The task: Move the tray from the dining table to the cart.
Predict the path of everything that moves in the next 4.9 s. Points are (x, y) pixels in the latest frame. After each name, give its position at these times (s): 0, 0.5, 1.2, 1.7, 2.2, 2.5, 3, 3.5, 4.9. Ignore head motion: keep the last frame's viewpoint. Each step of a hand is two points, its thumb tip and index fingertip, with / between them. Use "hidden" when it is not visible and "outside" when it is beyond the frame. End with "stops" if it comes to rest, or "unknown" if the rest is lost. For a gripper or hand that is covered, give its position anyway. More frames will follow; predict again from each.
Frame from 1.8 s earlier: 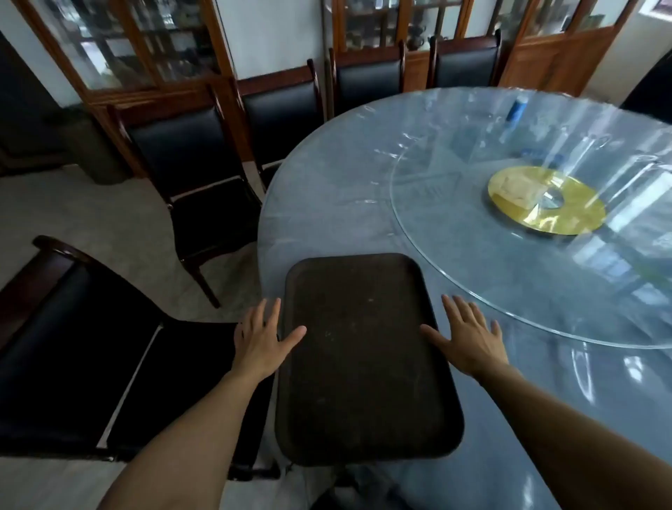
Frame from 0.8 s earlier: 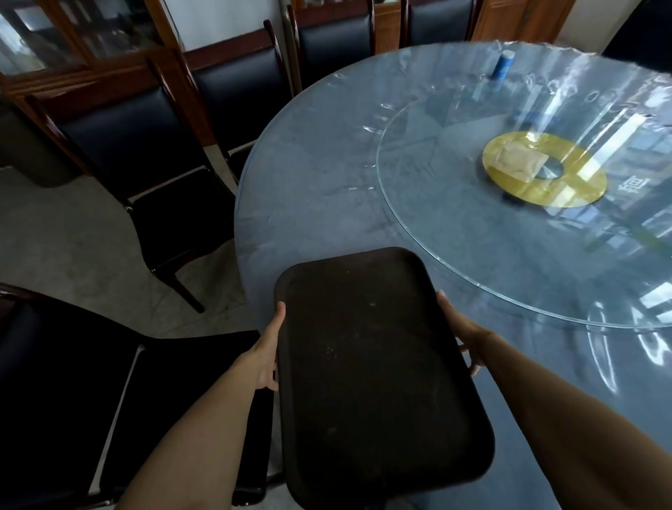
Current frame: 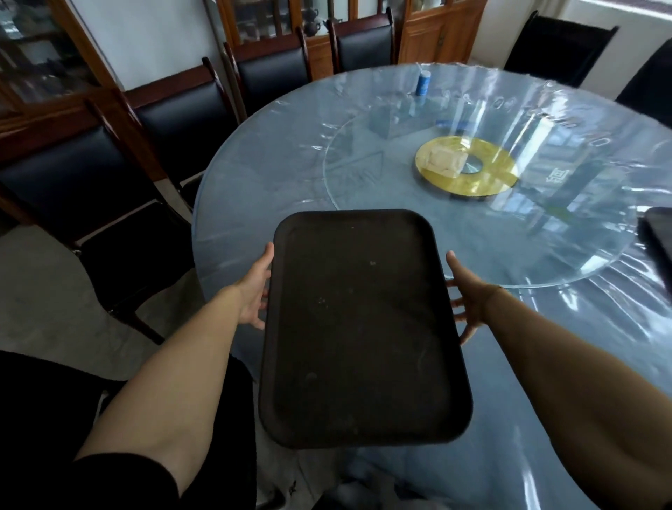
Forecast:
dark brown plastic tray: (362, 314) (468, 326) outside outside hidden hidden hidden hidden hidden
left hand: (271, 241)/(292, 275) (396, 231)/(408, 269) outside unknown
right hand: (444, 251)/(434, 288) (630, 288)/(585, 320) unknown

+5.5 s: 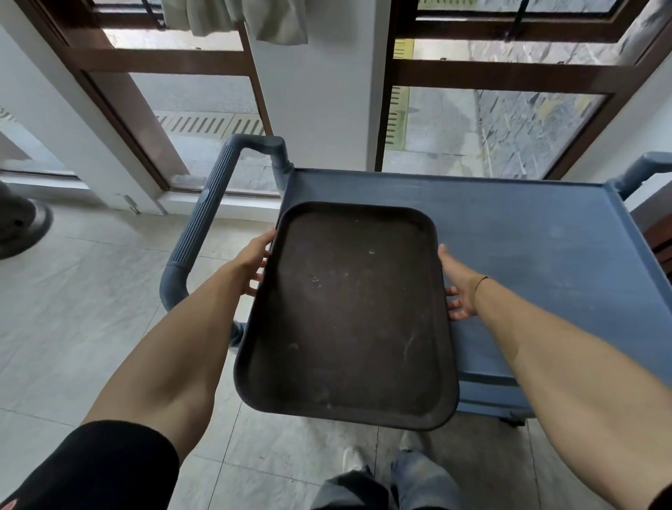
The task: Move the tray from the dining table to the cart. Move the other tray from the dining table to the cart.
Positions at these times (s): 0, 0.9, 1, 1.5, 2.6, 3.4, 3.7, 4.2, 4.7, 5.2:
left hand: (278, 229)/(280, 259) (277, 234)/(270, 249) (270, 236)/(258, 243) (227, 299)/(179, 273) unknown
right hand: (438, 242)/(425, 286) (419, 238)/(433, 241) (402, 232)/(416, 225) (333, 247)/(332, 210) outside unknown

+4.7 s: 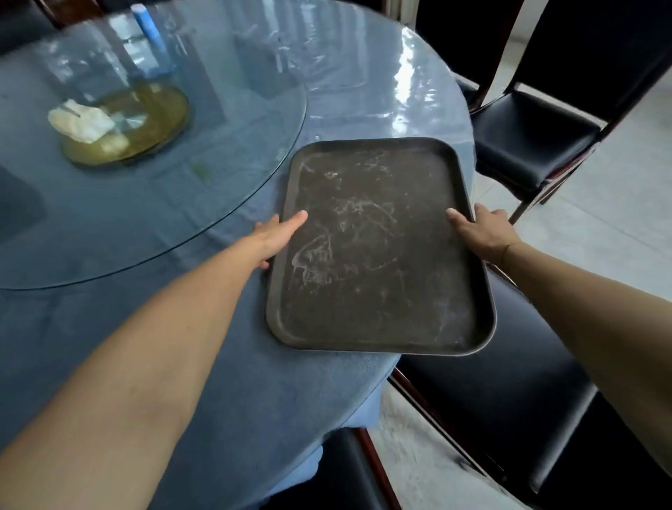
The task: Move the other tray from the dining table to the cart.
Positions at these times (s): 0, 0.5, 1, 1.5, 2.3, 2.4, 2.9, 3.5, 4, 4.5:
brown tray with white scuffs: (378, 238) (380, 239) (373, 243) (327, 301) hidden hidden hidden hidden hidden hidden
left hand: (306, 211)/(276, 214) (306, 183)/(297, 220) (267, 164)/(271, 222) (114, 159)/(156, 264) unknown
right hand: (448, 208)/(470, 214) (461, 177)/(445, 212) (492, 152)/(470, 212) (589, 143)/(508, 257) unknown

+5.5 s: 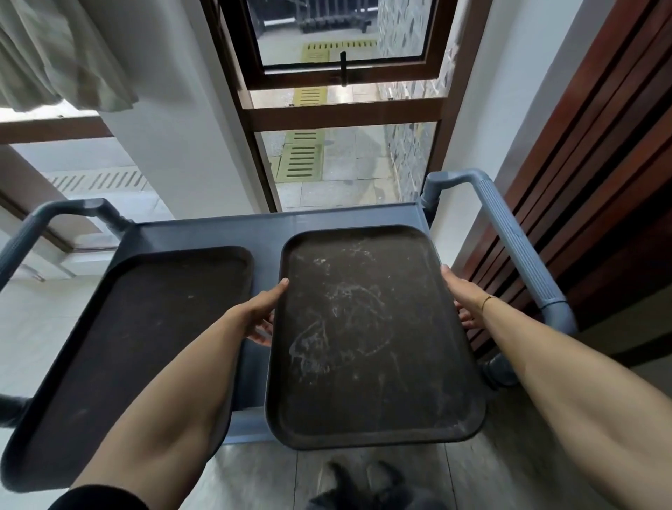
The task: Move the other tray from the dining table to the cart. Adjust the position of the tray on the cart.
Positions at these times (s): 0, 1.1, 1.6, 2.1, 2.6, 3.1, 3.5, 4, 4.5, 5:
dark brown plastic tray: (145, 343) (145, 343) (145, 343) (145, 343) (136, 361) (137, 353) (147, 322) (161, 299) (157, 304) (162, 311)
left hand: (288, 278)/(287, 310) (271, 287)/(261, 295) (157, 390)/(125, 380) (90, 446)/(71, 416) (94, 478)/(113, 413) (93, 477)/(110, 415) (102, 432)/(120, 377) (124, 401)/(137, 353) (101, 425)/(122, 369) (99, 422)/(118, 384)
right hand: (442, 262)/(435, 296) (385, 270)/(398, 262) (266, 316)/(274, 295) (167, 384)/(184, 353) (101, 486)/(145, 410) (131, 484)/(140, 411) (143, 437)/(149, 377) (160, 402)/(159, 359) (145, 437)/(159, 375) (172, 415)/(154, 387)

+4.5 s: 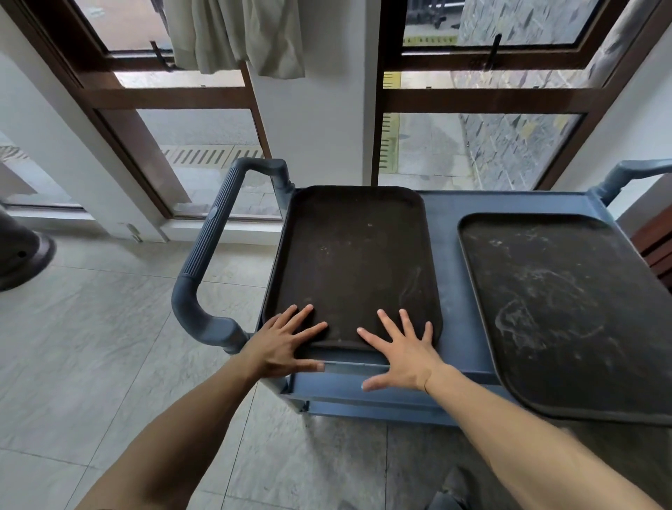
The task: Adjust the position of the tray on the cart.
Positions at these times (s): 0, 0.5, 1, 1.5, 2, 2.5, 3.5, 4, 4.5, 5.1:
brown tray with white scuffs: (567, 306) (567, 306) (567, 306) (567, 306) (567, 306) (573, 306) (561, 262) (578, 262) (584, 274) (597, 283)
left hand: (322, 365)/(325, 318) (306, 364)/(323, 331) (317, 372)/(316, 331) (430, 380)/(403, 323) (592, 423)/(559, 346) (563, 421)/(571, 356) (545, 358)/(551, 309) (575, 382)/(548, 325) (535, 379)/(557, 346) (550, 410)/(557, 357)
right hand: (363, 383)/(360, 329) (378, 367)/(358, 339) (374, 396)/(368, 347) (466, 386)/(460, 335) (648, 429)/(620, 362) (652, 428)/(632, 367) (602, 356)/(589, 314) (630, 399)/(593, 332) (635, 385)/(609, 346) (642, 413)/(633, 361)

